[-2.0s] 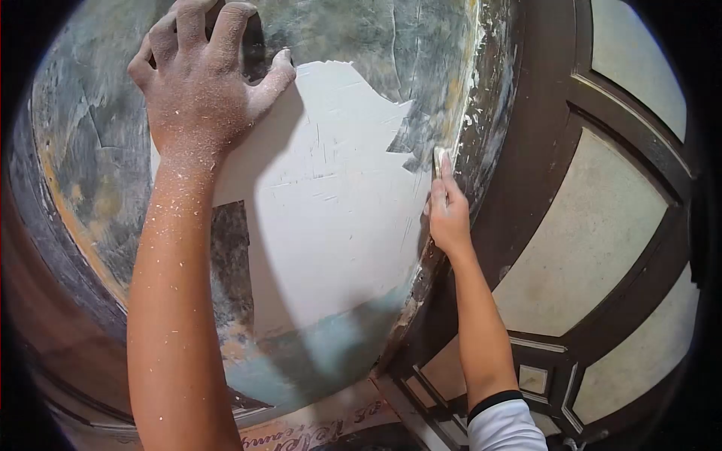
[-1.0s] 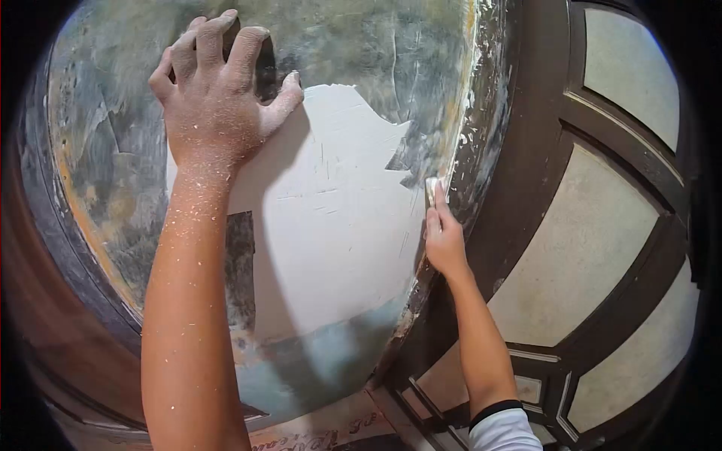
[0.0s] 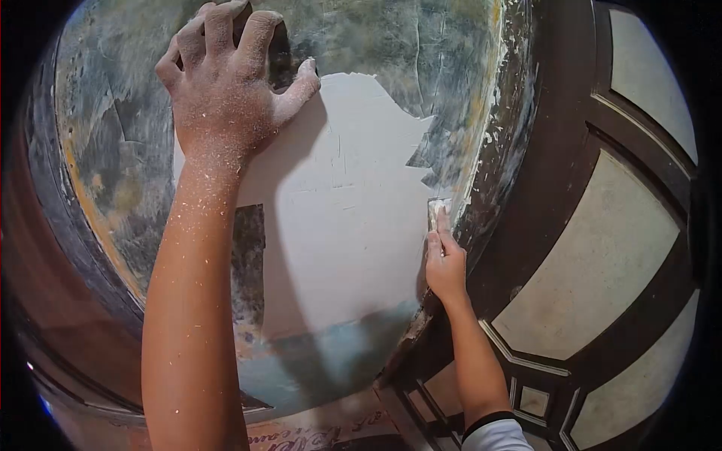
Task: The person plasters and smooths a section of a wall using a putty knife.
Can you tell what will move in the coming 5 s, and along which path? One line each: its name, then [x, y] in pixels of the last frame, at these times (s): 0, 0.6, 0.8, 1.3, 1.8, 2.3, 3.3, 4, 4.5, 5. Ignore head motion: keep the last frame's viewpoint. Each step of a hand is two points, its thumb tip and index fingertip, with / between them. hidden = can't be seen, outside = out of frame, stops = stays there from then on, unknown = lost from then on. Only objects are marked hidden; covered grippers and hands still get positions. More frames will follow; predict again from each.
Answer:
putty knife with yellow handle: [437, 223] [441, 218] [439, 222] [434, 224] [433, 211] [428, 225] [430, 205] [429, 227] [428, 220] [430, 195]
left hand: [297, 65]/[280, 19] [295, 64]/[278, 19] [294, 65]/[277, 19] [300, 66]/[281, 20] [290, 68]/[265, 26] [287, 70]/[265, 26] [287, 70]/[264, 26] [287, 69]/[266, 26] [289, 72]/[273, 26] [287, 72]/[266, 30]
right hand: [433, 236]/[441, 211] [436, 229]/[443, 205] [433, 233]/[440, 208] [427, 238]/[431, 216] [431, 221]/[438, 193] [422, 234]/[427, 210] [423, 218]/[430, 192] [423, 240]/[428, 216] [422, 230]/[428, 200] [423, 213]/[430, 184]

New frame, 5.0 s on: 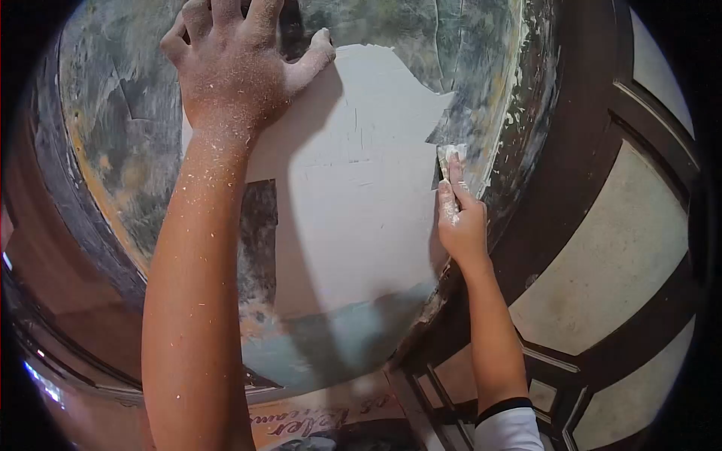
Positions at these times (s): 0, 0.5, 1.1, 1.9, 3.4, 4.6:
putty knife with yellow handle: [449, 175] [447, 188] [439, 225] [440, 218] [453, 219] [460, 209]
left hand: [300, 44]/[276, 1] [298, 40]/outside [319, 35]/outside [307, 45]/outside [299, 48]/outside [302, 49]/outside
right hand: [441, 193]/[450, 163] [442, 200]/[452, 171] [429, 237]/[430, 227] [447, 193]/[437, 195] [445, 231]/[444, 225] [451, 218]/[456, 195]

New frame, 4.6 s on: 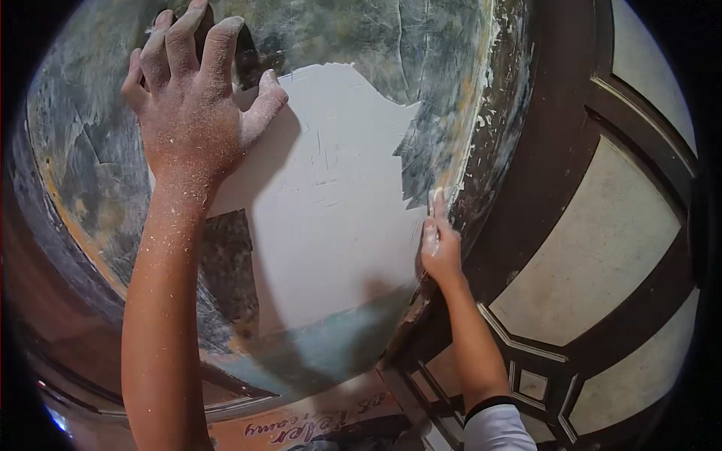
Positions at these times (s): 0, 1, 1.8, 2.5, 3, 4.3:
putty knife with yellow handle: [434, 214] [427, 238] [419, 239] [401, 250] [428, 251] [367, 314]
left hand: [259, 74]/[241, 20] [268, 73]/[243, 23] [253, 82]/[225, 32] [255, 81]/[226, 29] [267, 74]/[243, 23] [381, 328]/[349, 305]
right hand: [426, 224]/[430, 200] [427, 248]/[431, 226] [418, 247]/[426, 221] [391, 262]/[395, 241] [422, 264]/[437, 238] [428, 127]/[422, 78]

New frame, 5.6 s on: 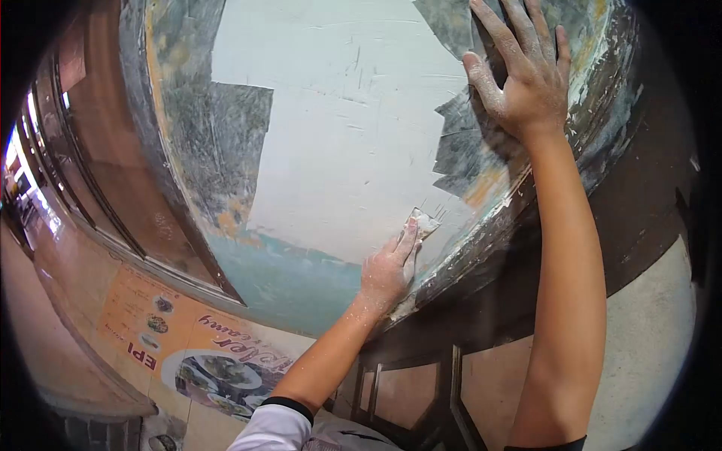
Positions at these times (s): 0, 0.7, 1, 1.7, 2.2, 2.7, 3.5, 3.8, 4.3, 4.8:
putty knife with yellow handle: [417, 235] [422, 231] [423, 230] [436, 220] [429, 230] [431, 224] [446, 220] [433, 233] [450, 225] [435, 234]
left hand: [415, 248]/[412, 216] [417, 252]/[416, 213] [415, 251]/[416, 213] [426, 242]/[427, 200] [422, 250]/[422, 211] [421, 250]/[428, 212] [441, 240]/[439, 201] [423, 257]/[427, 219] [444, 247]/[447, 210] [432, 251]/[432, 216]

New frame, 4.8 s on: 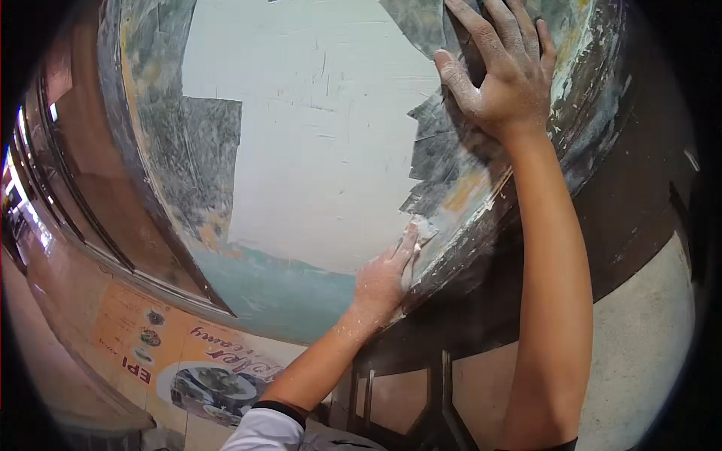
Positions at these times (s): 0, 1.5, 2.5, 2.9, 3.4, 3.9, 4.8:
putty knife with yellow handle: [416, 240] [413, 239] [422, 239] [418, 243] [424, 240] [430, 234] [430, 235]
left hand: [414, 258]/[412, 223] [410, 255]/[408, 224] [421, 256]/[414, 225] [418, 259]/[410, 230] [426, 257]/[421, 227] [429, 252]/[422, 225] [432, 249]/[426, 218]

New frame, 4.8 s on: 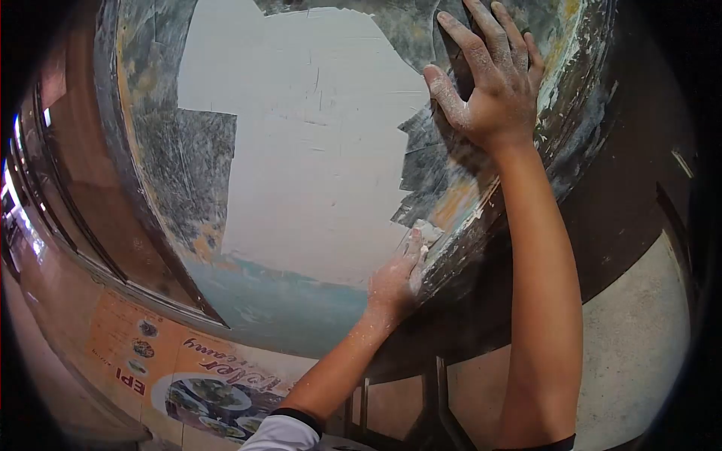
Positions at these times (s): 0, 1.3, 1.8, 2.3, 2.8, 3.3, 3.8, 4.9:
putty knife with yellow handle: [421, 244] [401, 234] [409, 216] [401, 223] [409, 201] [403, 196] [411, 165] [407, 164]
left hand: [423, 257]/[416, 227] [402, 247]/[390, 213] [409, 232]/[395, 195] [404, 235]/[389, 202] [410, 214]/[402, 191] [408, 211]/[391, 174] [414, 183]/[399, 148] [412, 178]/[395, 135]
right hand: [439, 73]/[449, 18] [440, 72]/[449, 19] [436, 72]/[449, 20] [437, 72]/[449, 18] [437, 74]/[449, 19] [433, 68]/[440, 16] [432, 74]/[440, 21] [479, 29]/outside

